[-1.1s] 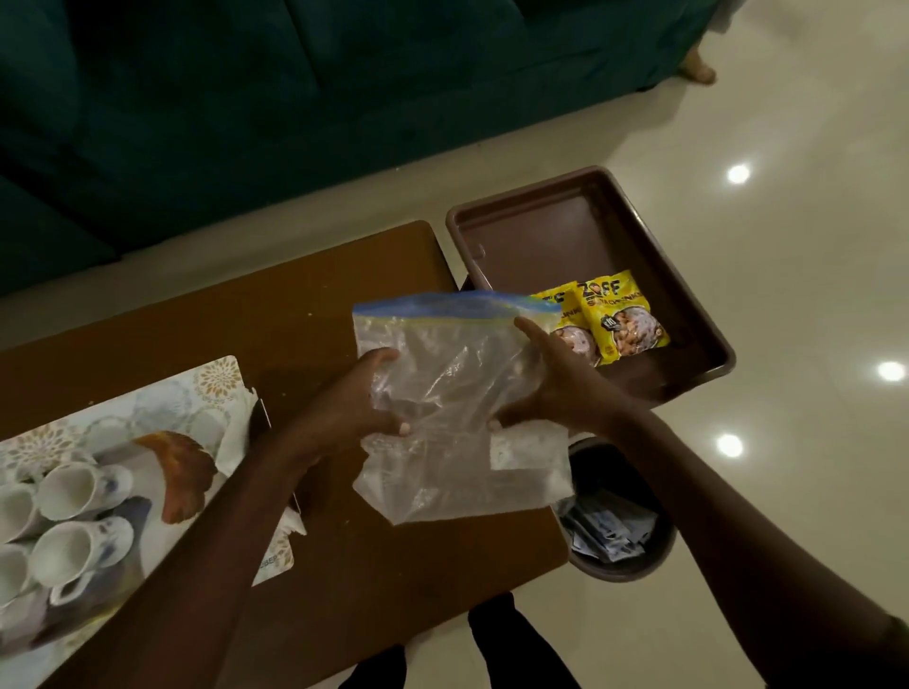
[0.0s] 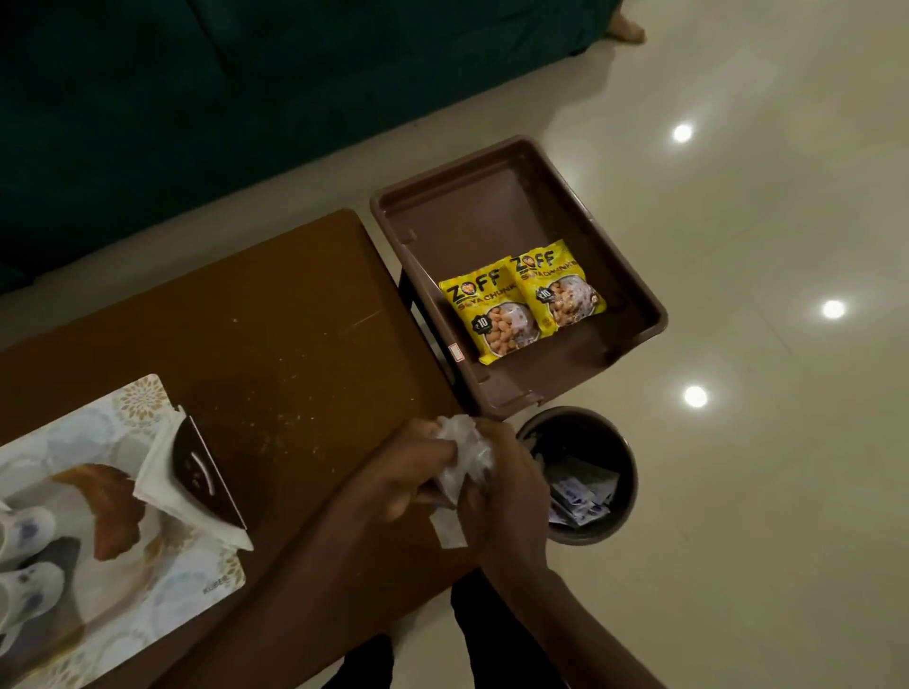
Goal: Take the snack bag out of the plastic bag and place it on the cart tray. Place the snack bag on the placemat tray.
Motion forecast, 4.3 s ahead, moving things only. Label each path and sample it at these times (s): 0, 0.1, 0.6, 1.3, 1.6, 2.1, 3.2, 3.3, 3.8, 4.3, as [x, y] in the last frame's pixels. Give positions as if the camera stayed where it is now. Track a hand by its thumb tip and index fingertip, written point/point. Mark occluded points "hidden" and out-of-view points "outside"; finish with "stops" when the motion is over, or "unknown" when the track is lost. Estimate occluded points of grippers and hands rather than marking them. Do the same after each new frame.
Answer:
clear zip bag with blue seal: [462, 462] [477, 468] [557, 493] [551, 459] [551, 459] [551, 459] [551, 459] [551, 459] [551, 459] hidden
yellow Zoff snack bag: [490, 310] [490, 310] [490, 310] [490, 310] [490, 310] [500, 302] [421, 298] [372, 305] [86, 376] outside
yellow Zoff snack bag: [558, 286] [558, 286] [558, 286] [558, 286] [558, 286] [559, 286] [530, 268] [485, 263] [254, 290] outside
left hand: [464, 451]/[475, 450] [482, 457]/[495, 464] [584, 487]/[594, 486] [546, 456]/[551, 458] [540, 380]/[540, 374] [518, 290]/[476, 290] [391, 316]/[380, 289] [339, 324]/[322, 296] [43, 409]/[3, 387] outside
right hand: [457, 462]/[462, 432] [476, 469]/[477, 435] [575, 502]/[568, 453] [619, 458]/[628, 433] [637, 357]/[635, 336] [557, 274]/[574, 273] [520, 266]/[518, 254] [475, 261]/[476, 251] [221, 287]/[260, 260] outside

